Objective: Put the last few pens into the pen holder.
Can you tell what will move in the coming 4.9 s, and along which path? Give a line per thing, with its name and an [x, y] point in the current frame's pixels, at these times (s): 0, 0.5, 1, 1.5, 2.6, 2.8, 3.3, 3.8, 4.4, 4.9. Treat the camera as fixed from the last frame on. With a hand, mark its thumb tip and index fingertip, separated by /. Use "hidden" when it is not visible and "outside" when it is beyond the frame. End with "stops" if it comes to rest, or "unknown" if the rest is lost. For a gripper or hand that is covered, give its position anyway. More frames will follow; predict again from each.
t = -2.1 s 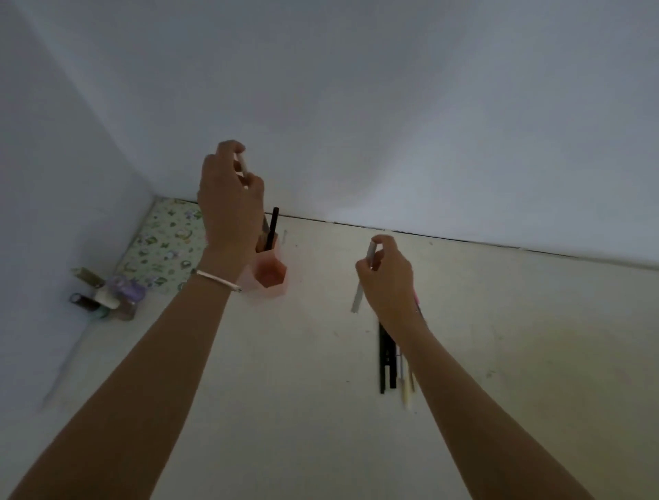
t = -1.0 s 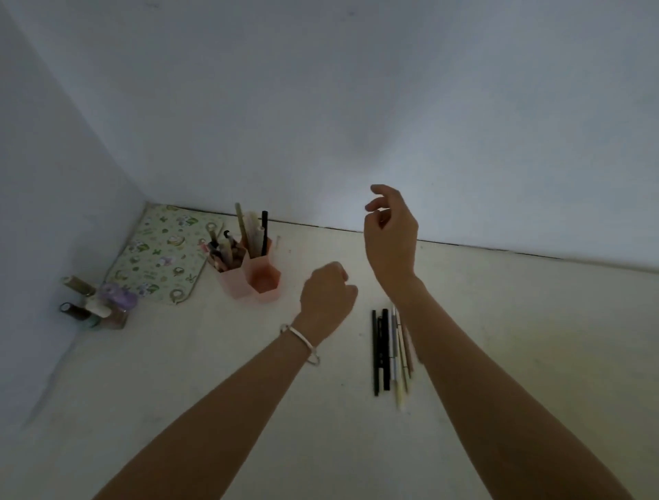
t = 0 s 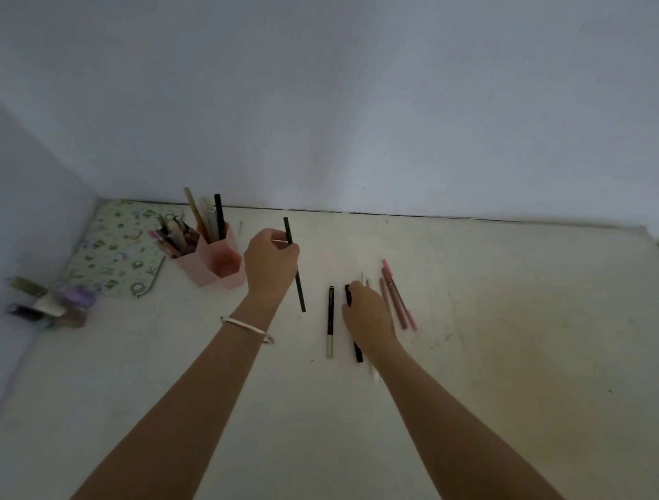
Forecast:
thin dark pencil: [295, 264] [181, 184] [196, 214] stops
thick black pen: [353, 324] [305, 235] [219, 209] [222, 215] stops
black pen with white cap: [331, 322] [331, 322] [331, 322] [331, 322] [173, 178] [187, 199] hidden hidden hidden hidden
white pen: [346, 319] [346, 319] [346, 319] [346, 319] [310, 227] [277, 215] [213, 222] stops
slim gray pen: [344, 304] [344, 304] [344, 304] [344, 304] [344, 304] [344, 304] [344, 304] [344, 304] [341, 265] [283, 238]
cream pen: [373, 366] [373, 366] [373, 366] [373, 366] [373, 366] [373, 366] [373, 366] [373, 366] [373, 366] [351, 319]
left hand: [292, 248]/[289, 238] [181, 184]/[166, 151] [142, 180]/[133, 145] [311, 279]/[303, 271] [185, 187]/[168, 154] [193, 202]/[184, 197] [161, 190]/[157, 170] [356, 287]/[350, 284] [335, 260]/[328, 251] [296, 236]/[278, 187]
right hand: [354, 303]/[351, 299] [312, 220]/[318, 190] [227, 202]/[223, 183] [329, 204]/[318, 185] [320, 221]/[320, 199] [290, 206]/[292, 188] [228, 227]/[213, 204] [379, 230]/[371, 205] [378, 291]/[380, 282] [351, 293]/[352, 280]

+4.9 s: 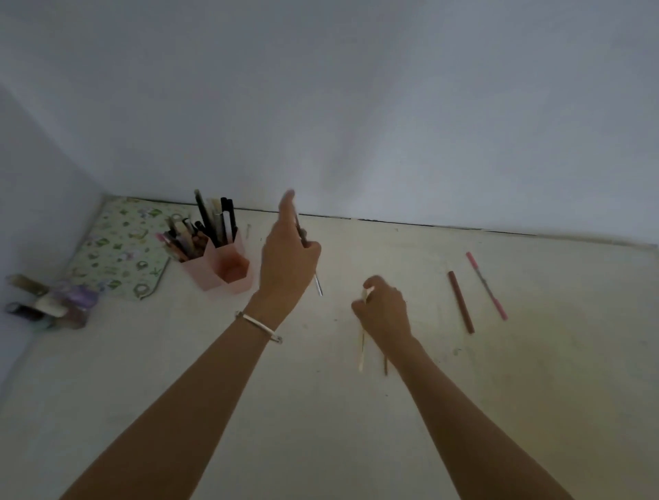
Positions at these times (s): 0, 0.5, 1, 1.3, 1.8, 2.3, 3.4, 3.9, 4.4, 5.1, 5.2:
slim gray pen: [308, 253] [183, 199] hidden hidden hidden hidden hidden hidden hidden hidden hidden
cream pen: [364, 332] [277, 224] [222, 227] [228, 228] [228, 228] [228, 228] hidden hidden hidden hidden hidden
slim gold pen: [386, 361] [386, 361] [386, 361] [386, 361] [384, 301] [335, 243] [206, 215] hidden hidden hidden hidden
light brown pencil: [398, 314] [398, 314] [398, 314] [398, 314] [398, 314] [396, 293] [246, 214] [221, 231] hidden hidden hidden
reddish-brown pen: [460, 302] [460, 302] [460, 302] [460, 302] [460, 302] [460, 302] [460, 302] [460, 302] [461, 293] [462, 282] [463, 257]
left hand: [309, 243]/[293, 192] [202, 203]/[199, 196] [181, 194]/[179, 167] [330, 263]/[330, 254] [380, 316]/[372, 293] [344, 244]/[319, 183] [165, 165]/[153, 145] [172, 187]/[164, 154] [406, 264]/[408, 259] [460, 297]/[467, 268] [460, 278]/[468, 247]
right hand: [362, 303]/[363, 289] [303, 207]/[307, 193] [236, 230]/[230, 220] [360, 220]/[352, 194] [445, 266]/[441, 242] [394, 303]/[397, 281] [261, 209]/[263, 182] [245, 236]/[216, 204] [452, 245]/[439, 201] [525, 278]/[518, 254] [520, 272]/[518, 246]

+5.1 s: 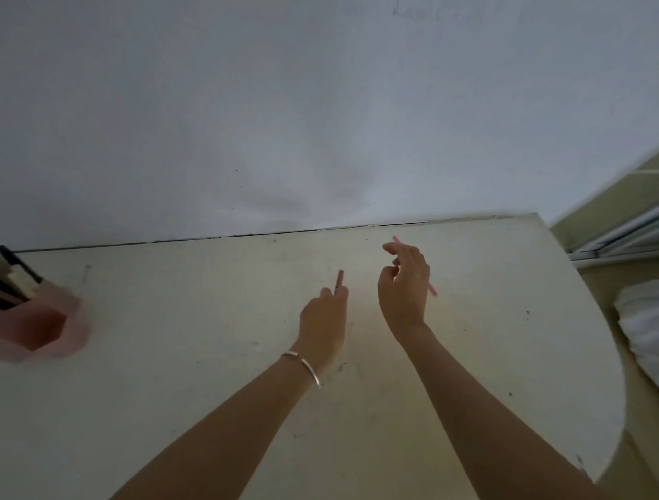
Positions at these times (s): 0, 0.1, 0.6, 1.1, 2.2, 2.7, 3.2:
pink hexagonal pen holder: [31, 325] [31, 325] [31, 325] [31, 325] [31, 325] [31, 325] [7, 288]
reddish-brown pen: [338, 289] [329, 263] [262, 258] outside outside outside hidden
pink and silver pen: [416, 266] [416, 266] [349, 244] [69, 218] outside outside outside
left hand: [338, 305]/[343, 272] [330, 286]/[335, 251] [271, 273]/[260, 219] outside outside outside outside
right hand: [396, 274]/[385, 250] [397, 267]/[392, 240] [353, 254]/[357, 217] [85, 222]/[63, 146] outside [4, 361]/[75, 287] [9, 304]/[45, 277]

